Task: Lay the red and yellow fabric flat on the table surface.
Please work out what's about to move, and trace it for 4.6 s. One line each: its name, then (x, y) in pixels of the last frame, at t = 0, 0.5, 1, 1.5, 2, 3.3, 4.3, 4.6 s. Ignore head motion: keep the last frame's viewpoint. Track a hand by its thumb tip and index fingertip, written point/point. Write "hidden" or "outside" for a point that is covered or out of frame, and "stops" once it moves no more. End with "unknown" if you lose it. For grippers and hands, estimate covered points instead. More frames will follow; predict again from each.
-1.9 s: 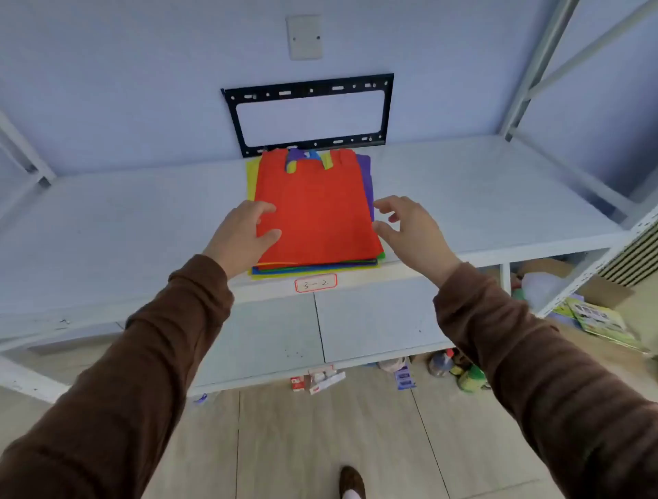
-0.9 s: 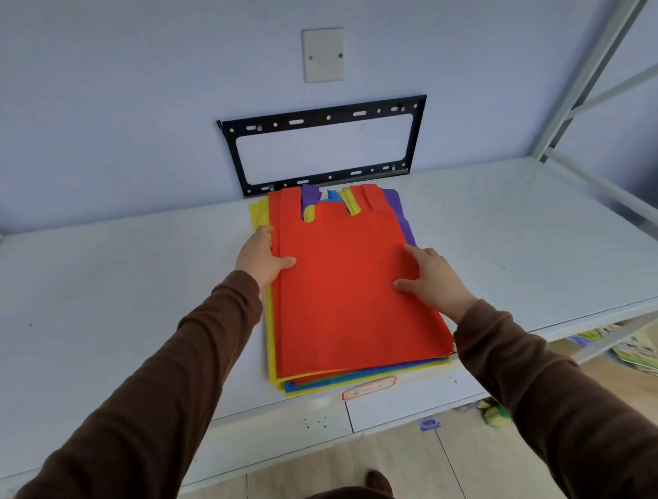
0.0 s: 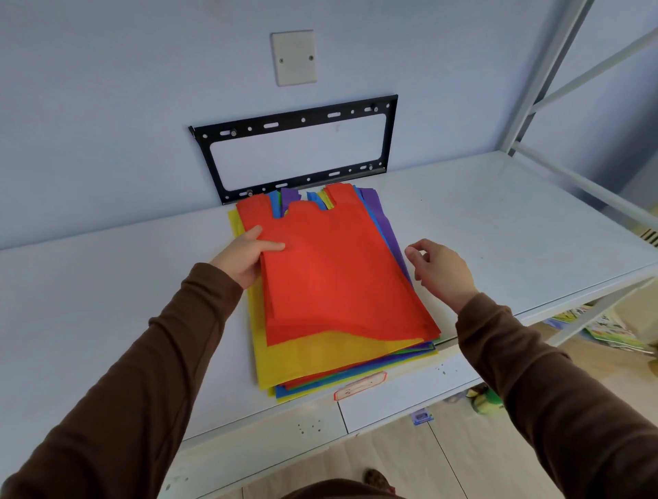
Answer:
red fabric bag: (331, 270) (301, 276) (301, 290) (307, 290) (286, 282) (29, 369) (8, 353) (8, 353)
yellow fabric bag: (308, 355) (308, 355) (308, 355) (308, 355) (308, 355) (308, 355) (315, 293) (320, 286)
left hand: (285, 248)/(272, 231) (259, 257)/(259, 240) (257, 281)/(242, 241) (255, 275)/(236, 235) (219, 252)/(212, 211) outside (268, 281)/(245, 253) (280, 289)/(243, 251)
right hand: (410, 248)/(407, 255) (376, 275)/(377, 265) (348, 300)/(366, 267) (367, 286)/(372, 243) (321, 265)/(314, 227) (37, 369)/(58, 334) (376, 300)/(386, 274) (373, 303)/(378, 265)

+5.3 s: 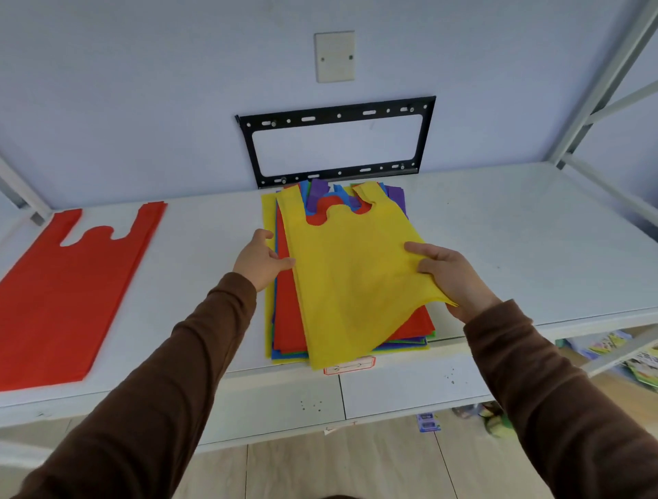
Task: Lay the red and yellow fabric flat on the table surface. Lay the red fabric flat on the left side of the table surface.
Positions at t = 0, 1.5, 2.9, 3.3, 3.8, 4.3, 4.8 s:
yellow fabric bag: (355, 276) (537, 213) (571, 231) stops
red fabric bag: (290, 314) (290, 314) (290, 314) (290, 314) (344, 272) (343, 273) (333, 274)
left hand: (294, 260)/(273, 237) (480, 191)/(475, 153) (445, 217)/(440, 203) (324, 249)/(311, 229) (303, 264)/(273, 254) (299, 259)/(290, 248) (296, 262)/(292, 246)
right hand: (418, 268)/(404, 248) (608, 218)/(598, 187) (517, 220)/(506, 208) (424, 253)/(419, 237) (391, 277)/(405, 252) (394, 276)/(401, 260) (372, 279)/(375, 266)

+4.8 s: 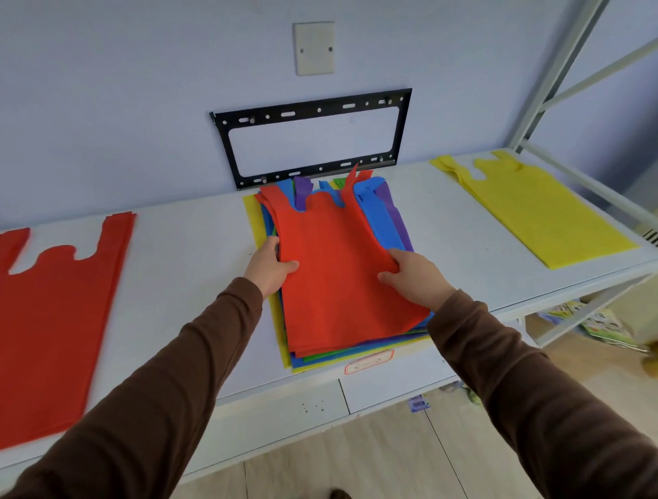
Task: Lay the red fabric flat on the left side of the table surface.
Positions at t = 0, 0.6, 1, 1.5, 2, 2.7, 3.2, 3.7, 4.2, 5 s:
red fabric bag: (339, 273) (342, 273) (339, 273) (336, 275) (334, 277) (339, 267) (348, 259) (336, 284) (34, 237) (80, 336)
left hand: (298, 264)/(290, 248) (300, 265)/(293, 244) (298, 265)/(292, 244) (289, 267)/(286, 238) (289, 268)/(287, 240) (288, 255)/(262, 234) (291, 234)/(283, 242) (269, 257)/(276, 212) outside outside
right hand: (380, 273)/(379, 260) (397, 270)/(393, 245) (387, 277)/(391, 265) (371, 261)/(380, 243) (365, 253)/(375, 237) (393, 258)/(381, 229) (412, 269)/(399, 244) (377, 267)/(372, 241) (66, 275)/(76, 216) (63, 350)/(75, 314)

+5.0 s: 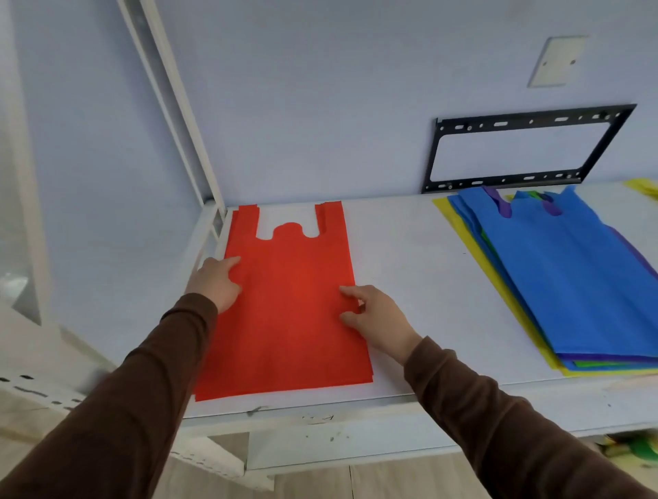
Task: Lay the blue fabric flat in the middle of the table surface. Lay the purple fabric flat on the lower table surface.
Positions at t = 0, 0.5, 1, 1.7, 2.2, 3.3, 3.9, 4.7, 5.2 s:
red fabric bag: (288, 307) (263, 293) stops
blue fabric bag: (571, 273) (571, 273) (571, 273) (533, 276) (564, 272) (422, 295) (424, 285) stops
purple fabric bag: hidden hidden hidden outside outside outside outside (606, 274) (615, 273)
left hand: (239, 286)/(238, 257) (404, 257)/(393, 234) (552, 269)/(531, 245) (541, 274)/(514, 250) (558, 235)/(505, 240) (386, 282)/(364, 249) (390, 268)/(376, 240) (539, 273)/(507, 251) (541, 276)/(501, 260)
right hand: (343, 312)/(342, 283) (495, 281)/(492, 268) (653, 290)/(649, 269) (651, 283)/(630, 259) outside (497, 311)/(483, 276) (515, 290)/(505, 267) (655, 312)/outside outside

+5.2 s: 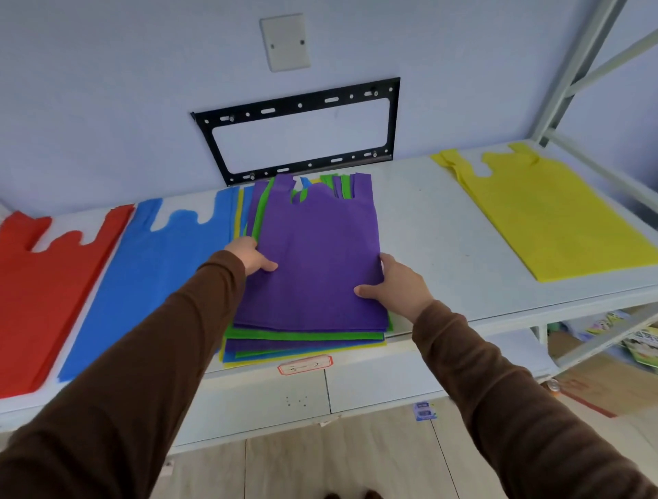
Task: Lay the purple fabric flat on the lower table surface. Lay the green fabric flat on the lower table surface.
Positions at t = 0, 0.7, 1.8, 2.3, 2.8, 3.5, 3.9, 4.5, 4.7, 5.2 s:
purple fabric bag: (317, 259) (318, 245) outside outside (165, 421) (202, 389) (212, 404) stops
left hand: (277, 266)/(255, 252) (282, 261)/(281, 244) outside/(220, 461) outside/(179, 452) (161, 397)/(156, 357) (188, 377)/(188, 356) (186, 391)/(186, 375) (152, 472)/(169, 438) (165, 429)/(181, 395) (246, 261)/(237, 242)
right hand: (354, 287)/(376, 261) (393, 237)/(383, 254) outside outside/(278, 475) (237, 406)/(229, 371) (248, 386)/(251, 367) (251, 394)/(253, 378) (232, 461)/(228, 439) (266, 428)/(266, 406) (357, 289)/(373, 265)

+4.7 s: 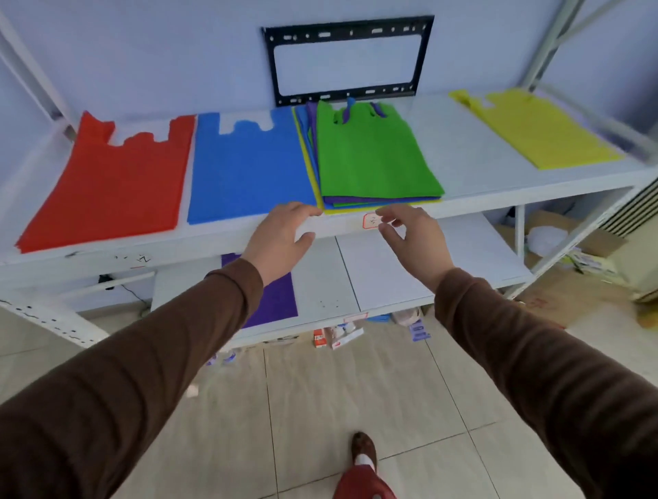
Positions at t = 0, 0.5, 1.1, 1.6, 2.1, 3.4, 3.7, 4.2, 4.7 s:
green fabric bag: (372, 154) (372, 154) (373, 149) (379, 147) (384, 128) (430, 325) (380, 278) (348, 268) (345, 263)
left hand: (311, 228)/(318, 209) (327, 145)/(315, 134) (335, 152)/(311, 143) (341, 148)/(332, 134) (347, 147)/(345, 141) (376, 324)/(361, 289) (342, 281)/(333, 253) (318, 271)/(310, 253) (320, 264)/(313, 248)
right hand: (387, 222)/(382, 212) (417, 166)/(425, 152) (403, 170)/(420, 151) (404, 166)/(419, 151) (426, 141)/(424, 143) (463, 332)/(448, 297) (412, 289)/(404, 259) (376, 283)/(370, 264) (373, 275)/(372, 262)

